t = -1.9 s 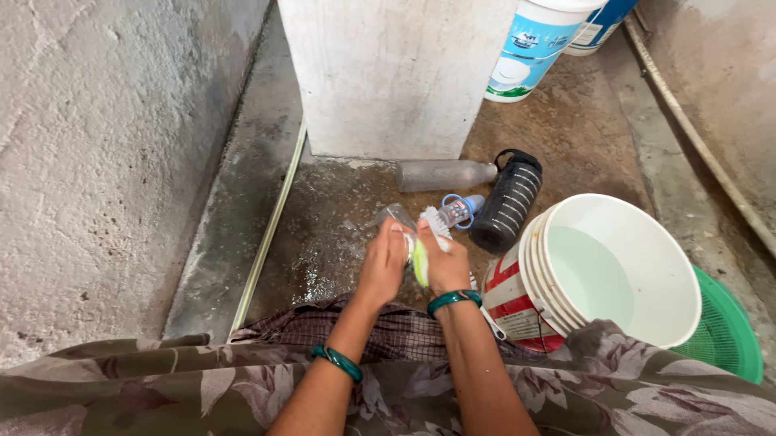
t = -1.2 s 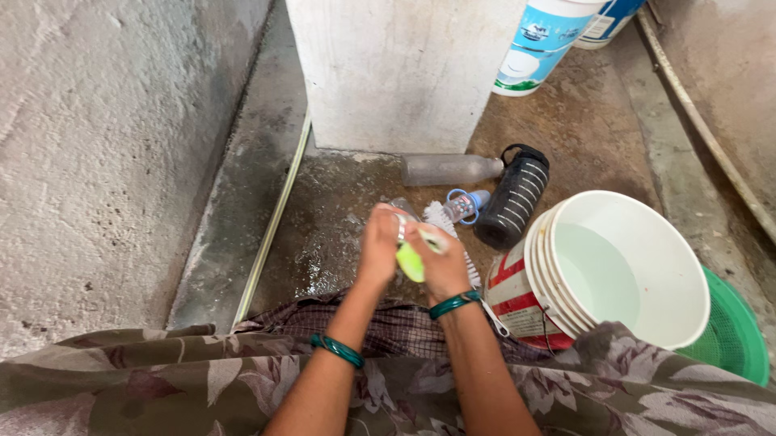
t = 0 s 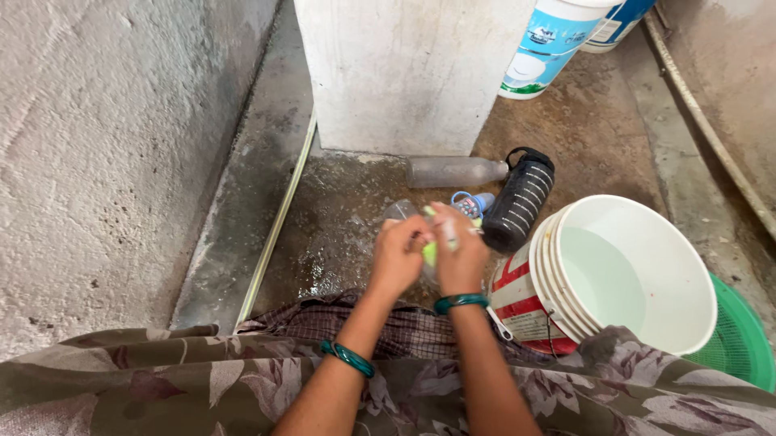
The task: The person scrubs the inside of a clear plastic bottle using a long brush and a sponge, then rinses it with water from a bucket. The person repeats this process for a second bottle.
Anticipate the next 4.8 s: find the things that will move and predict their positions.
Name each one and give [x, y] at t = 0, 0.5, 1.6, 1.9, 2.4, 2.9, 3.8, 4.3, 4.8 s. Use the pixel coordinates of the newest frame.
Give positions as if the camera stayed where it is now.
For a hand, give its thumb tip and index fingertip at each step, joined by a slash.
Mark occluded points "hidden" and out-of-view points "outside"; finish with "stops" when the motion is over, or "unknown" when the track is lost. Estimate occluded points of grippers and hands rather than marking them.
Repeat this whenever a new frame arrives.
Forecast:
yellow-green sponge: [430, 247] [452, 232] [432, 247] [428, 253] [391, 270] [397, 266] [403, 247] [393, 248] [402, 255]
silver bottle cap: [428, 228] [439, 217] hidden hidden [386, 238] [383, 237] [386, 218] [386, 227] [397, 225]
left hand: [429, 234]/[428, 231] [432, 226]/[433, 228] [407, 210]/[416, 209] [401, 214]/[405, 228] [374, 219]/[391, 230] [379, 225]/[389, 236] [371, 200]/[390, 210] [377, 211]/[394, 222] [386, 206]/[394, 212]
right hand: [444, 213]/[442, 200] [454, 208]/[444, 206] [425, 226]/[426, 228] [423, 230]/[419, 232] [385, 244]/[388, 244] [389, 256]/[386, 254] [406, 234]/[400, 230] [387, 268]/[382, 238] [400, 257]/[403, 229]

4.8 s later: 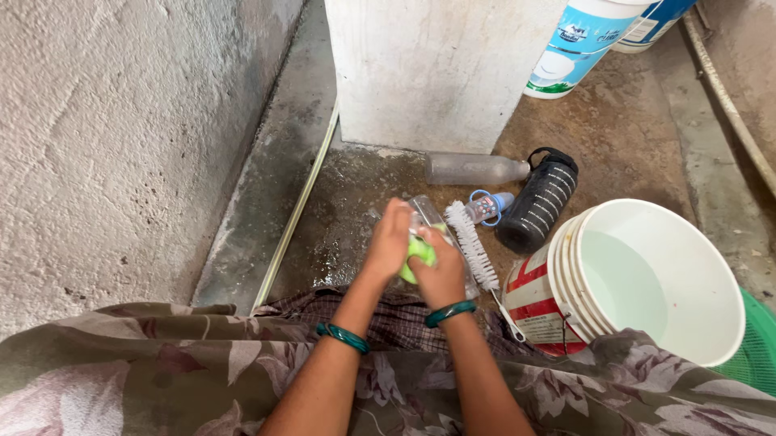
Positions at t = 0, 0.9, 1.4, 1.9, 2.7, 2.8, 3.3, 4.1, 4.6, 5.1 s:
yellow-green sponge: [417, 254] [494, 261] [486, 300] [506, 329] [540, 378] stops
silver bottle cap: [412, 226] [397, 211] [402, 225] [424, 225] [435, 232] [438, 230] [481, 212] [486, 211] [478, 195] [524, 197]
left hand: [402, 207]/[410, 213] [403, 209]/[399, 200] [412, 219]/[400, 215] [436, 219]/[423, 215] [442, 212]/[444, 218] [450, 216]/[446, 216] [493, 215]/[497, 202] [482, 192]/[494, 210] [491, 209]/[484, 177] [541, 217]/[541, 179]
right hand: [414, 257]/[418, 230] [501, 265]/[493, 247] [486, 299]/[488, 281] [529, 351]/[537, 343] [621, 267]/[601, 265] [623, 282]/[600, 279] [563, 167]/[551, 181] [564, 184]/[542, 197] [611, 203]/[599, 205] [615, 196]/[590, 197]

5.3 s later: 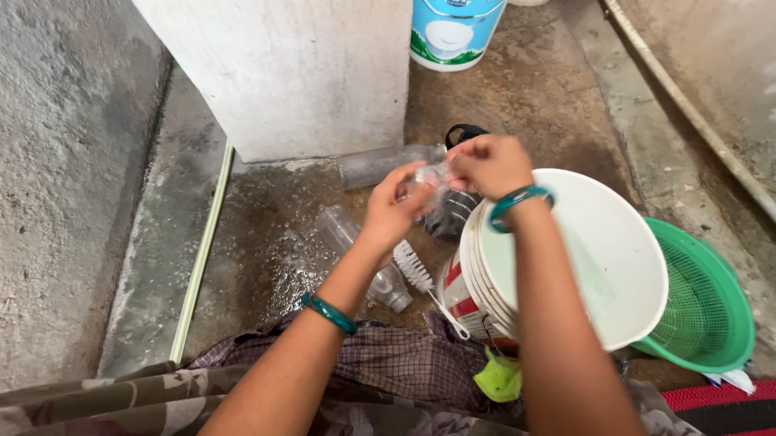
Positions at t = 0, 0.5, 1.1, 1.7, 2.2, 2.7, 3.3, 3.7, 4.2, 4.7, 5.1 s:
silver bottle cap: [428, 180] [373, 179] [354, 188] [377, 178] [394, 165] [522, 180] [514, 261] stops
clear plastic bottle: [364, 258] [364, 258] [364, 258] [364, 258] [364, 258] [364, 258] [362, 258] [353, 204] [391, 170] [340, 184] [359, 199]
left hand: [431, 185]/[429, 165] [362, 154]/[380, 162] [336, 164]/[365, 188] [347, 156]/[367, 175] [381, 188]/[383, 143] [352, 201]/[349, 190] [393, 264]/[347, 269] [370, 237]/[338, 210] [412, 199]/[381, 162] [342, 166]/[349, 180] [352, 179]/[366, 194]
right hand: [458, 161]/[453, 161] [378, 200]/[372, 186] [350, 213]/[351, 198] [397, 184]/[393, 180] [424, 156]/[388, 169] [531, 186]/[535, 185] [549, 196]/[544, 198] [569, 249]/[563, 242] [480, 72]/[452, 89] [578, 241]/[563, 235] [561, 192]/[539, 184]

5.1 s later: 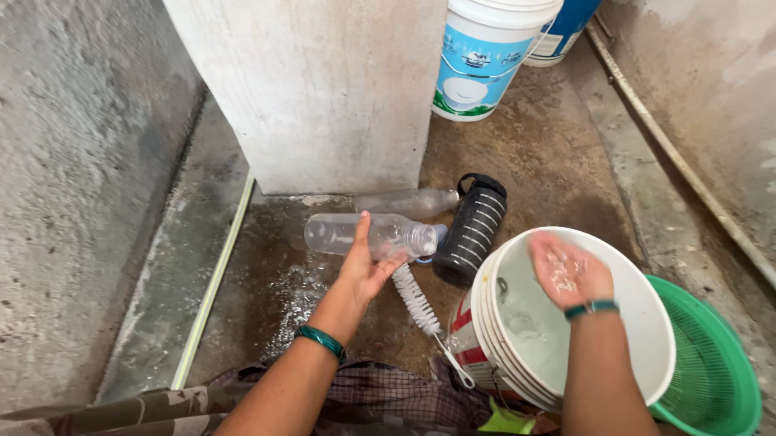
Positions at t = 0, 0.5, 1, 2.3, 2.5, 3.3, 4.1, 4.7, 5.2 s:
clear plastic bottle: [370, 235] [378, 236] [385, 234] [387, 238] [384, 237] [358, 254] [309, 244] [277, 292] [269, 280]
left hand: [364, 216]/[375, 229] [371, 213]/[396, 227] [378, 213]/[394, 233] [384, 215]/[410, 229] [382, 213]/[411, 221] [251, 240]/[271, 251] [261, 202]/[247, 181] [284, 206]/[267, 207] [203, 211]/[229, 207]
right hand: [568, 242]/[547, 232] [563, 218]/[546, 214] [569, 248]/[548, 236] [506, 195]/[480, 209] [456, 202]/[455, 205] [442, 203]/[460, 216] [431, 246]/[419, 233] [364, 195]/[339, 192] [338, 229]/[338, 252]

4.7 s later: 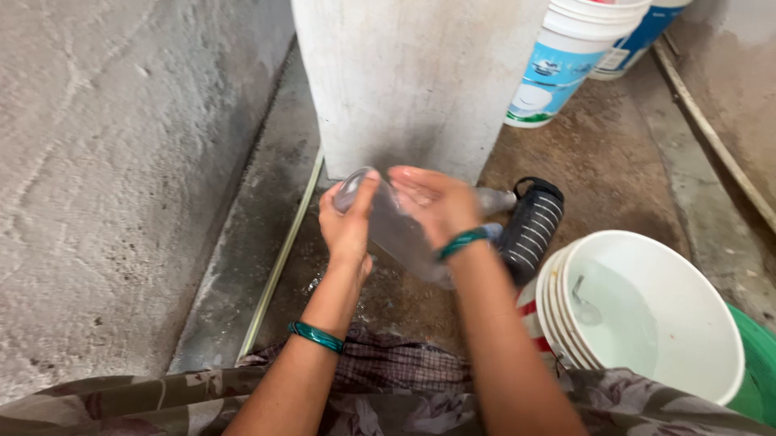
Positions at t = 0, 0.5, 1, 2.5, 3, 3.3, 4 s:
clear plastic bottle: [395, 230] [377, 228] [338, 213] [341, 190] [419, 210] [439, 228] [450, 235]
left hand: [373, 177]/[349, 180] [305, 175]/[318, 177] [341, 178]/[300, 179] [329, 172]/[333, 149] [417, 191]/[416, 213] [432, 208]/[444, 236] [445, 213]/[453, 234]
right hand: [432, 177]/[408, 174] [406, 206]/[399, 228] [352, 276]/[386, 224] [399, 289]/[383, 250] [548, 218]/[540, 210] [609, 276]/[591, 271] [570, 209]/[545, 218]

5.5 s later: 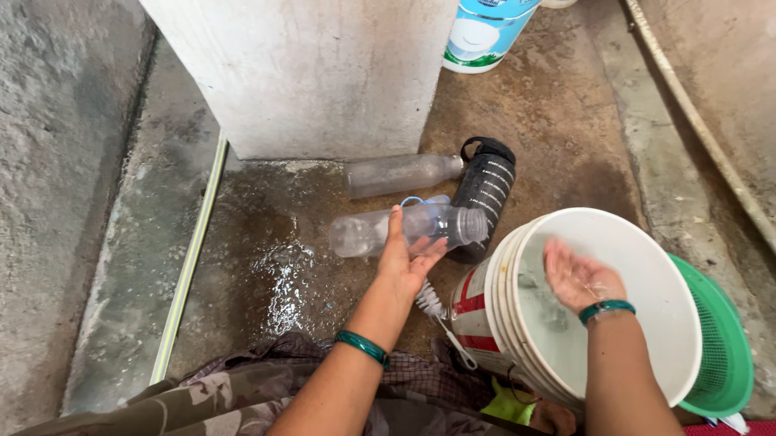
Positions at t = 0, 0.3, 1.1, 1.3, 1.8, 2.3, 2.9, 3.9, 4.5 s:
clear plastic bottle: [406, 230] [405, 229] [381, 248] [390, 257] [301, 261] [360, 277] [277, 229] [418, 213] [421, 210]
left hand: [395, 208]/[412, 232] [394, 208]/[411, 229] [275, 219]/[286, 211] [263, 227]/[270, 210] [222, 247]/[246, 245] [242, 245]/[250, 247] [192, 266]/[225, 260] [222, 265]/[250, 265] [219, 266]/[244, 268]
right hand: [576, 257]/[558, 244] [542, 203]/[515, 210] [484, 207]/[462, 209] [472, 204]/[438, 195] [392, 232]/[385, 228] [381, 227]/[359, 233] [279, 259]/[318, 198] [399, 203]/[463, 177] [401, 200]/[457, 178]

